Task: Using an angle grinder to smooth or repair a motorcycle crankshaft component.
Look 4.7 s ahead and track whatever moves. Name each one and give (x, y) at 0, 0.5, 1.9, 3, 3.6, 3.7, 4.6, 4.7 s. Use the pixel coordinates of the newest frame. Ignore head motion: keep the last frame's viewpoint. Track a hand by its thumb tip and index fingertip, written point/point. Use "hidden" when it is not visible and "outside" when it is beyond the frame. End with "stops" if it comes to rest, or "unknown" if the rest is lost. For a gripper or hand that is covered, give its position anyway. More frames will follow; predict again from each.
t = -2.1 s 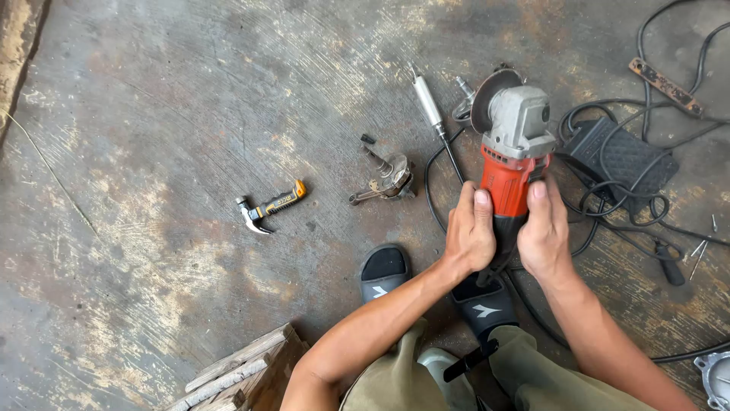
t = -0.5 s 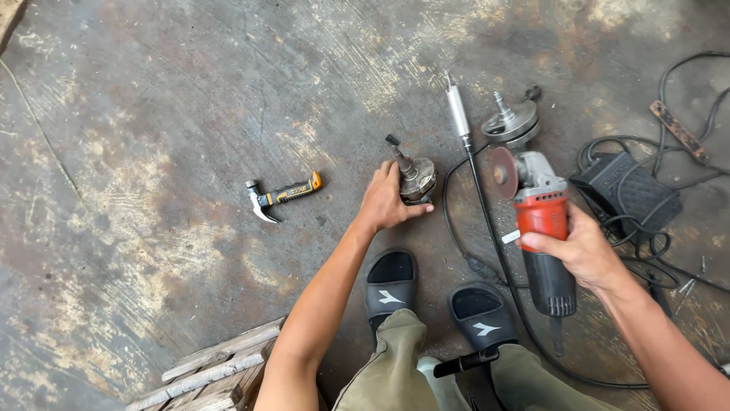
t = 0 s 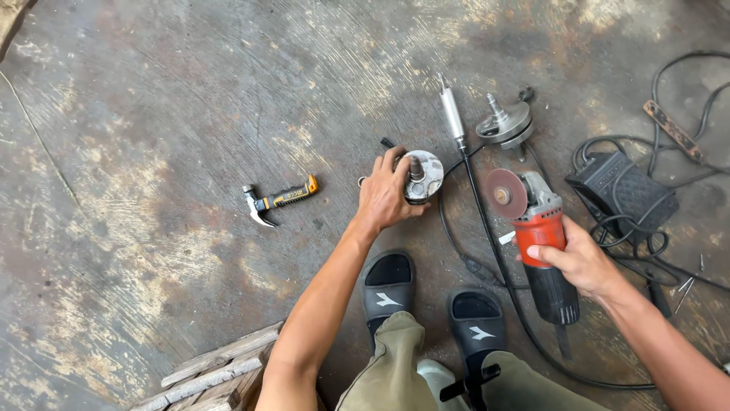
red and black angle grinder: (541, 241) (537, 237) (527, 243) (523, 247) (522, 252) (521, 250) (513, 241) (512, 241)
worn crankshaft with connecting rod: (420, 177) (427, 184) (431, 176) (433, 189) (441, 187) stops
left hand: (424, 209)/(410, 161) (439, 209)/(423, 168) (426, 177)/(422, 151) (422, 195)/(415, 172) (429, 187)/(419, 172) stops
right hand: (537, 255)/(530, 223) (532, 252)/(525, 216) (522, 264)/(528, 223) (517, 267)/(520, 222) (507, 274)/(520, 234) (504, 273)/(520, 234) (497, 262)/(512, 227) (496, 264)/(511, 228)

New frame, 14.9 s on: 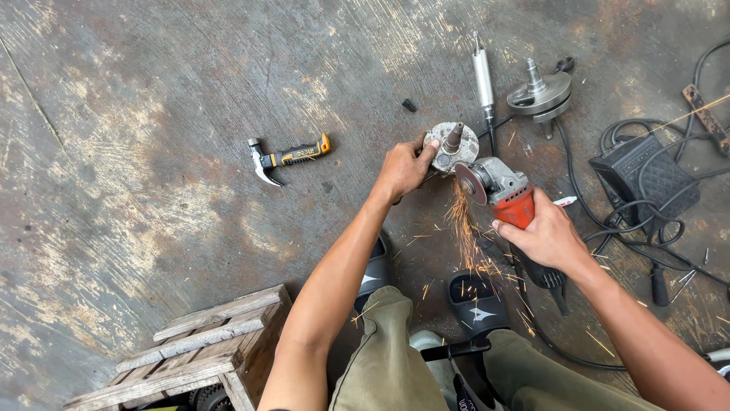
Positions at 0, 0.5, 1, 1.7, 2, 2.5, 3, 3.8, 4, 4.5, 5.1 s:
red and black angle grinder: (517, 210) (515, 209) (515, 208) (515, 209) (515, 209) (516, 207) (532, 219) (544, 220) (544, 217) (555, 217) (551, 216)
worn crankshaft with connecting rod: (451, 148) (451, 148) (450, 148) (450, 147) (450, 147) (450, 147) (449, 147) (443, 145) (437, 142) (429, 146) (427, 148)
left hand: (437, 147)/(427, 139) (437, 145)/(427, 140) (436, 145)/(427, 139) (437, 144)/(427, 140) (437, 143)/(426, 140) (437, 144)/(427, 140) (435, 144)/(426, 139) (426, 141)/(418, 138) (418, 137)/(417, 142) (403, 146)/(426, 173) (403, 151)/(424, 168)
right hand: (498, 229)/(518, 197) (496, 229)/(518, 196) (498, 228)/(517, 196) (497, 230)/(517, 198) (497, 230)/(516, 200) (497, 226)/(518, 198) (514, 234)/(529, 210) (531, 228)/(560, 182) (530, 228)/(559, 187) (544, 227)/(567, 191) (541, 227)/(561, 191)

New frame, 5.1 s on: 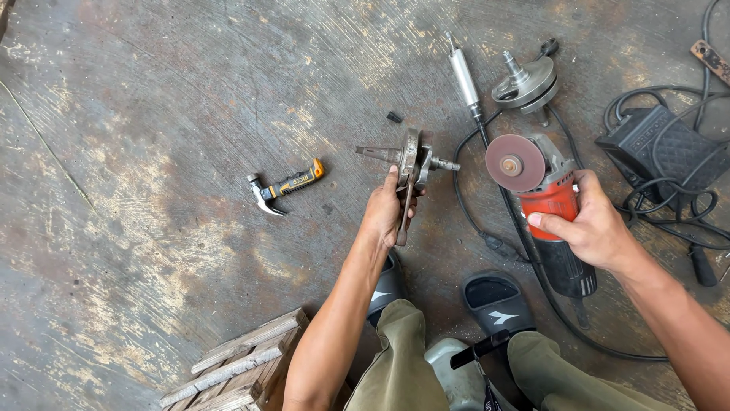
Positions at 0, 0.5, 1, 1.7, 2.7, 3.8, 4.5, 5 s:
red and black angle grinder: (551, 211) (548, 211) (547, 211) (538, 215) (531, 215) stops
left hand: (390, 167)/(415, 181) (393, 170)/(417, 181) (391, 165)/(390, 163) (399, 169)/(384, 160) (394, 164)/(394, 160) (411, 177)/(385, 155) (408, 177)/(378, 152) (418, 199)/(374, 144)
right hand: (540, 224)/(559, 183) (538, 222)/(553, 180) (540, 222)/(553, 182) (529, 227)/(546, 188) (520, 225)/(538, 189) stops

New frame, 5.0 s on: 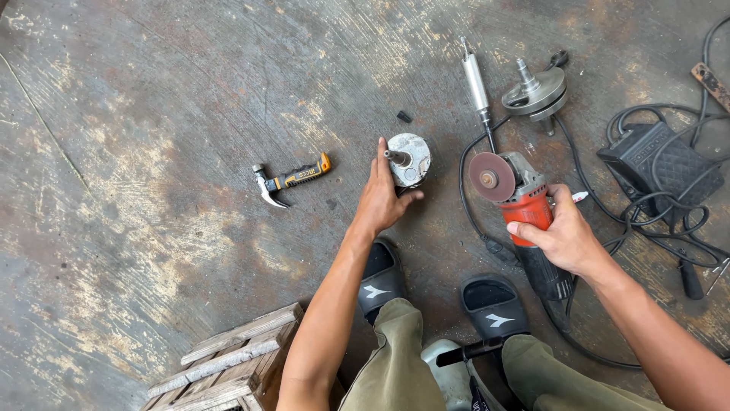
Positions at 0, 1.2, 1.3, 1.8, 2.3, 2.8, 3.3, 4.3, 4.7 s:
red and black angle grinder: (528, 219) (530, 219) (529, 219) (533, 218) (533, 219) (536, 221) (526, 210) (512, 192) (509, 192)
worn crankshaft with connecting rod: (407, 160) (420, 166) (422, 169) (424, 169) (421, 167) (425, 170) stops
left hand: (420, 197)/(379, 140) (424, 202)/(399, 139) (425, 203)/(402, 140) (424, 207)/(404, 142) (425, 204)/(401, 141) (424, 206)/(406, 141) stops
right hand: (516, 230)/(540, 195) (516, 229)/(541, 192) (517, 230)/(541, 187) (526, 227)/(526, 203) (525, 230)/(529, 202) (520, 236)/(535, 200) (513, 229)/(537, 180) (503, 210)/(523, 160) (500, 210)/(521, 161)

